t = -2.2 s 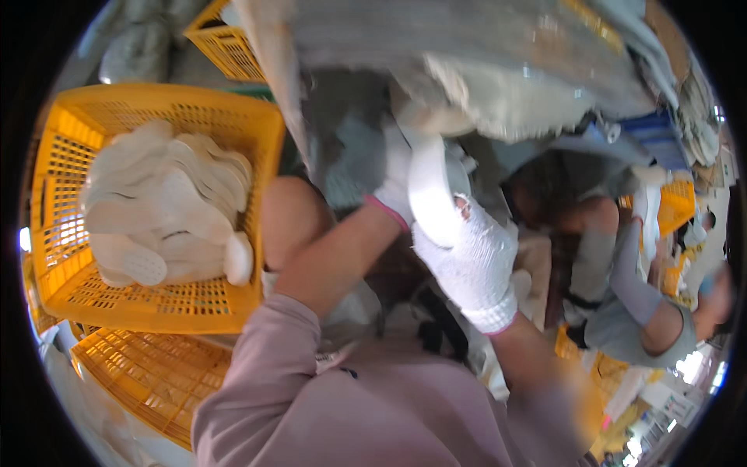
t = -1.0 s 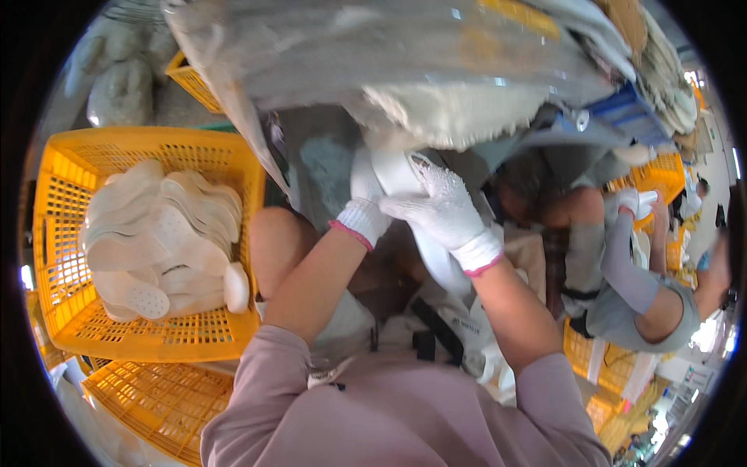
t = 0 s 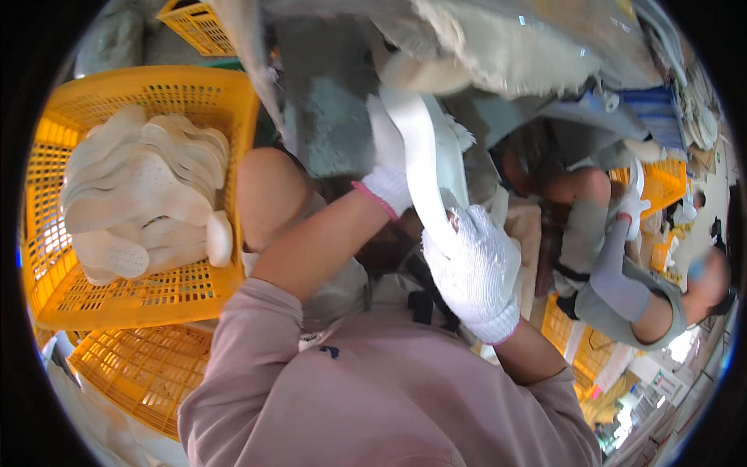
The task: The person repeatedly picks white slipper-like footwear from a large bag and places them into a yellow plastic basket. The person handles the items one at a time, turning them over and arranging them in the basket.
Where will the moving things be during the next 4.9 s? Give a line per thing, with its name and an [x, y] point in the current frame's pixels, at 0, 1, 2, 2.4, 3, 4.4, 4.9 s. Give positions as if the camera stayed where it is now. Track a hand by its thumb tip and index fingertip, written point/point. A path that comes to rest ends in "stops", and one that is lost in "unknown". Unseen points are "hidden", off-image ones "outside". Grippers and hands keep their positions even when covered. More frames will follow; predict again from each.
white shoe sole: [427, 163] [514, 209] hidden hidden hidden hidden hidden
white shoe sole: hidden hidden [173, 267] [132, 279] [434, 229] [415, 130] [511, 121]
white shoe sole: hidden hidden [191, 249] [138, 256] [182, 210] [173, 188] [173, 188]
white shoe sole: [169, 187] [169, 187] [225, 171] [176, 159] [200, 168] stops
left hand: [372, 99]/[433, 109] [304, 144]/[301, 148] [148, 294]/[108, 251] [125, 301]/[101, 263] [169, 204]/[141, 194] [410, 135]/[401, 115] [480, 83]/[470, 87]
right hand: [437, 226]/[444, 215] [489, 249]/[495, 234] [217, 304]/[195, 236] [189, 317]/[170, 241] [469, 293]/[445, 245] [480, 90]/[479, 95] [515, 149]/[542, 129]

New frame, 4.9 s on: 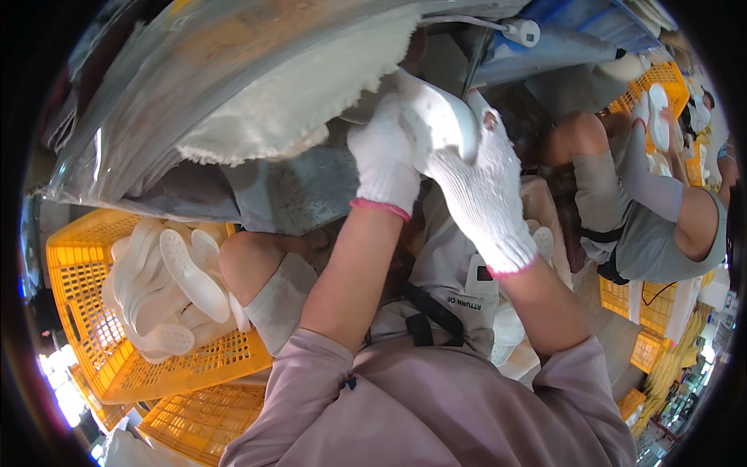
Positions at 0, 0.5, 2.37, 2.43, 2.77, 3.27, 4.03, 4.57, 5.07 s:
white shoe sole: [434, 117] [352, 147] [351, 153] [356, 179] [358, 220] [355, 176] [366, 205] [350, 159] [389, 215]
left hand: [390, 94]/[391, 99] [326, 165]/[302, 154] [351, 148]/[352, 138] [341, 143]/[348, 129] [303, 117]/[348, 123] [309, 134]/[336, 128] [304, 146]/[336, 126] [306, 132]/[338, 125] [306, 173]/[349, 150]
right hand: [435, 149]/[467, 109] [393, 99]/[402, 100] [332, 179]/[339, 171] [321, 173]/[329, 163] [302, 231]/[311, 194] [335, 210]/[337, 179] [318, 195]/[328, 161] [356, 209]/[360, 197] [411, 305]/[411, 279]

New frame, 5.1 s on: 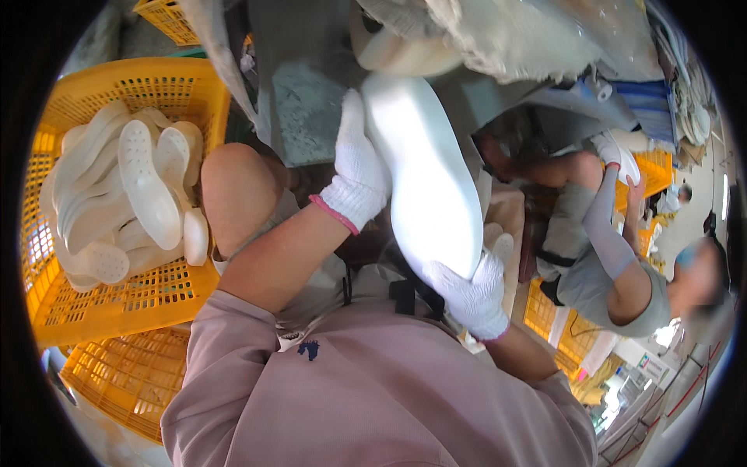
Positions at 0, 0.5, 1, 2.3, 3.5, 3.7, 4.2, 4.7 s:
white shoe sole: [426, 175] [419, 163] [494, 248] hidden hidden hidden hidden hidden
white shoe sole: hidden hidden hidden [135, 165] [220, 292] [356, 275] [504, 179] [407, 102]
left hand: [343, 100]/[398, 97] [357, 67]/[392, 63] [422, 135]/[420, 146] [141, 171]/[135, 162] [225, 243]/[224, 215] [396, 221]/[400, 183] [469, 109]/[476, 104] [366, 110]/[352, 87]
right hand: [423, 271]/[429, 244] [416, 219]/[422, 189] [478, 278]/[472, 272] [506, 227]/[511, 225] [239, 180]/[222, 166] [431, 245]/[416, 220] [501, 248]/[526, 219] [467, 95]/[475, 88]

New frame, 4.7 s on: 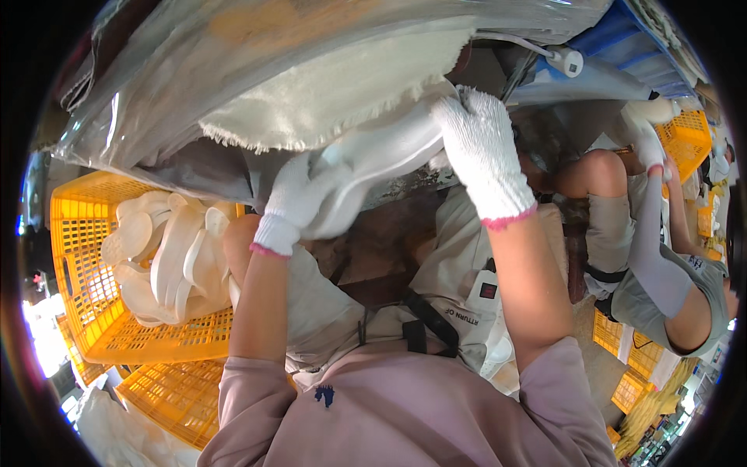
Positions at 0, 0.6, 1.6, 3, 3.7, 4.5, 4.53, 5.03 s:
white shoe sole: [379, 152] [439, 107] [365, 160] [369, 163] [361, 166] [388, 204] [392, 209] [399, 205]
left hand: [346, 168]/[337, 146] [409, 98]/[398, 97] [336, 119]/[359, 111] [328, 119]/[368, 102] [355, 131]/[378, 126] [337, 137]/[373, 135] [337, 143]/[374, 137] [348, 134]/[373, 124]
right hand: [428, 128]/[438, 117] [443, 118]/[468, 100] [365, 200]/[350, 174] [345, 201]/[358, 175] [341, 189]/[354, 158] [397, 263]/[392, 234] [408, 282]/[410, 252] [405, 244]/[416, 209]

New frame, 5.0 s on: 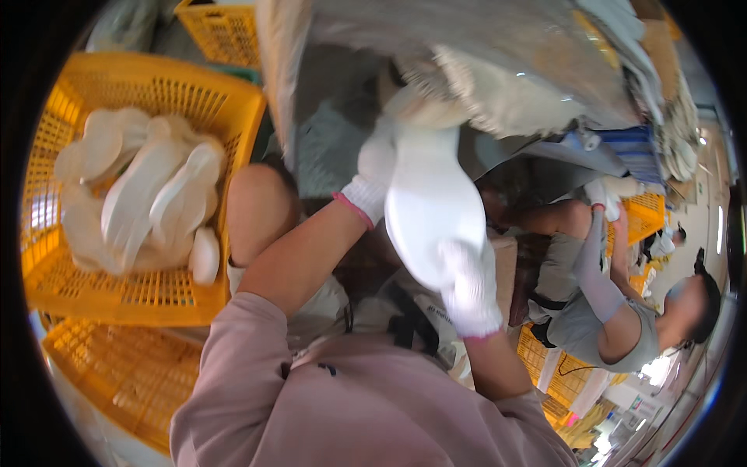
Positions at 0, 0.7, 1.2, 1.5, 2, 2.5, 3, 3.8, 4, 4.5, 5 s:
white shoe sole: [149, 204] [149, 204] [171, 197] [173, 198] [180, 211] [139, 156] stops
white shoe sole: [126, 193] [126, 193] [145, 188] [141, 202] [96, 266] [128, 291] [189, 262] [200, 236] [186, 212] stops
white shoe sole: [138, 198] [138, 198] [155, 194] [152, 204] [109, 243] [119, 271] [223, 264] [360, 209] [418, 270] [472, 222] [450, 132]
left hand: [398, 120]/[421, 122] [391, 153]/[394, 168] [151, 195]/[139, 180] [165, 204]/[144, 192] [112, 275]/[103, 242] [125, 307]/[124, 260] [193, 299]/[176, 244] [162, 260]/[163, 223] [145, 185]/[129, 178] [460, 180]/[457, 176] [402, 112]/[385, 109]
right hand: [444, 232]/[446, 206] [462, 217]/[460, 187] [486, 312]/[490, 307] [467, 277]/[474, 260] [213, 316]/[188, 235] [169, 276]/[161, 245] [322, 322]/[323, 316] [395, 313]/[380, 290] [458, 301]/[443, 274] [479, 300]/[491, 277] [476, 157]/[491, 150]

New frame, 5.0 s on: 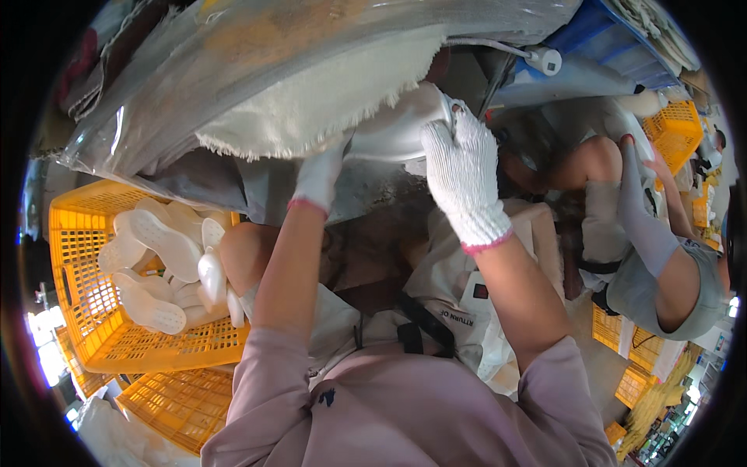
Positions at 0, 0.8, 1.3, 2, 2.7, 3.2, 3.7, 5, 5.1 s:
white shoe sole: [394, 128] [429, 115] [426, 152] [357, 166] [386, 240] [371, 210] [360, 178] [364, 167] [384, 207]
left hand: [352, 126]/[344, 127] [387, 102]/[396, 113] [409, 133]/[408, 128] [359, 148]/[365, 143] [338, 131]/[383, 137] [324, 141]/[378, 138] [334, 134]/[364, 133] [322, 127]/[349, 123] [333, 145]/[360, 147]
right hand: [417, 148]/[433, 132] [433, 134]/[457, 122] [421, 204]/[414, 164] [340, 189]/[346, 180] [335, 218]/[342, 196] [349, 263]/[364, 230] [336, 207]/[356, 178] [356, 212]/[352, 191] [392, 279]/[388, 244]

